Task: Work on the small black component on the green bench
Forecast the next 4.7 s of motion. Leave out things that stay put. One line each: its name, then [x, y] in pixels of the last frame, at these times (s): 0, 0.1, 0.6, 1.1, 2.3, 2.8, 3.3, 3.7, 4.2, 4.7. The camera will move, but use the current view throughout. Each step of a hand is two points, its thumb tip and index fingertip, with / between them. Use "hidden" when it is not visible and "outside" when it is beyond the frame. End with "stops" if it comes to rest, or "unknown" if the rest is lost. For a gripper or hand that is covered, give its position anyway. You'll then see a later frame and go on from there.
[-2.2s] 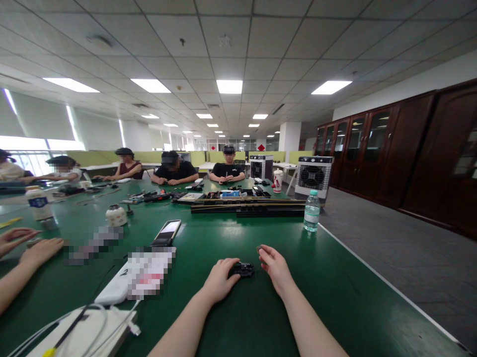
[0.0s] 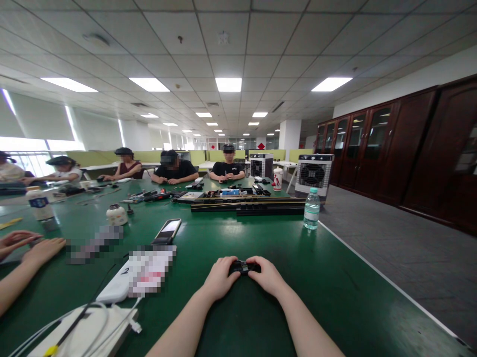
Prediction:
small mouse scroll wheel: [244, 265] [244, 265] [244, 265] [244, 265] [244, 264] [252, 254] [260, 249] [263, 248] [263, 248] [250, 255]
right hand: [251, 273]/[245, 263] [251, 273]/[245, 263] [251, 274]/[245, 263] [251, 274]/[245, 264] [248, 272]/[244, 267] [251, 258]/[252, 253] [260, 250]/[261, 247] [261, 249]/[263, 247] [263, 248]/[263, 247] [250, 259]/[248, 253]

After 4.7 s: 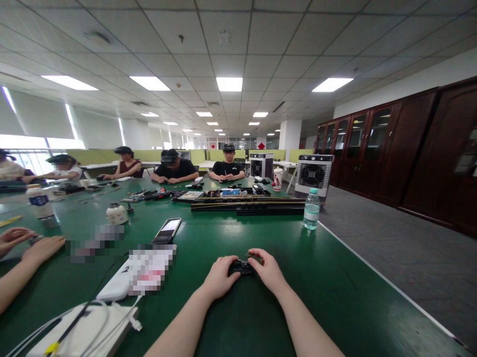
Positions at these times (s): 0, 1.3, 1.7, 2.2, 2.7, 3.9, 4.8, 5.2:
small mouse scroll wheel: [250, 255] [245, 266] [245, 265] [245, 265] [246, 260] [259, 250] stops
right hand: [250, 258]/[248, 252] [251, 275]/[245, 262] [250, 275]/[245, 263] [249, 275]/[244, 267] [249, 265]/[247, 259] [259, 251]/[258, 248] stops

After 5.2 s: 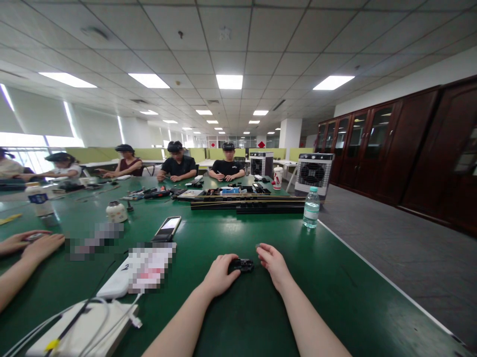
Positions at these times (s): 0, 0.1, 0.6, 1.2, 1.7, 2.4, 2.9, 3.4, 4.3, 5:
small mouse scroll wheel: [258, 245] [256, 246] [244, 260] [241, 265] [246, 258] [253, 249] [252, 253] [243, 262] stops
right hand: [258, 248]/[258, 246] [256, 248]/[256, 246] [247, 263]/[244, 259] [243, 269]/[241, 267] [243, 269]/[244, 267] [255, 246]/[251, 251] [249, 253]/[250, 253] [244, 270]/[242, 265] [252, 272]/[245, 255] [255, 266]/[246, 257]

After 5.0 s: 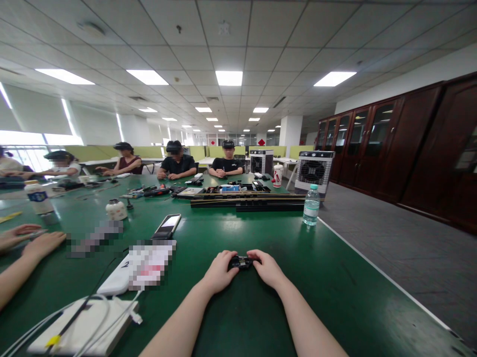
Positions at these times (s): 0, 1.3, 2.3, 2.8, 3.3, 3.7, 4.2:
small mouse scroll wheel: [247, 259] [242, 262] [254, 246] [256, 247] [256, 246] [255, 244] [243, 256]
right hand: [255, 263]/[245, 254] [245, 270]/[241, 264] [254, 247]/[254, 245] [259, 246]/[258, 243] [258, 245]/[258, 244] [255, 244]/[256, 242] [246, 261]/[242, 256]

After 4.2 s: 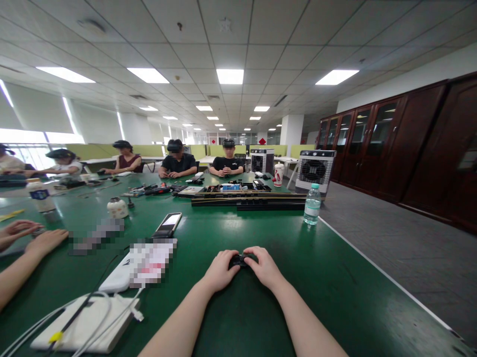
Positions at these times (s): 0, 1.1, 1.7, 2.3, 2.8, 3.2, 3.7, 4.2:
small mouse scroll wheel: [244, 255] [243, 258] [243, 258] [242, 258] [242, 258] [242, 258] [247, 252] [256, 244]
right hand: [246, 259]/[242, 255] [250, 265]/[246, 256] [249, 263]/[246, 255] [244, 267]/[242, 256] [245, 265]/[242, 257] [246, 265]/[243, 260] [249, 256]/[248, 251] [254, 246]/[258, 244]

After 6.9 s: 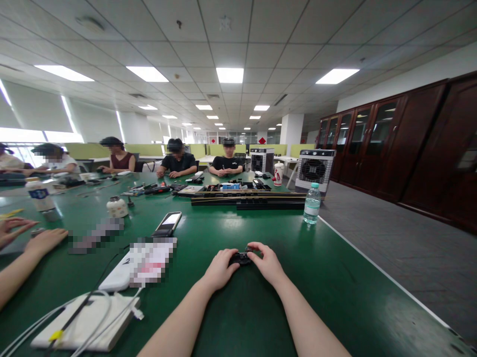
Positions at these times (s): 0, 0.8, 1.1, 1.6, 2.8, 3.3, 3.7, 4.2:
small mouse scroll wheel: [248, 249] [243, 258] [243, 258] [245, 257] [241, 254] stops
right hand: [249, 253]/[247, 246] [247, 267]/[242, 259] [246, 265]/[243, 257] [249, 266]/[245, 253] [245, 261]/[242, 249] [241, 262]/[239, 254] [241, 261]/[239, 255] [242, 254]/[241, 249]

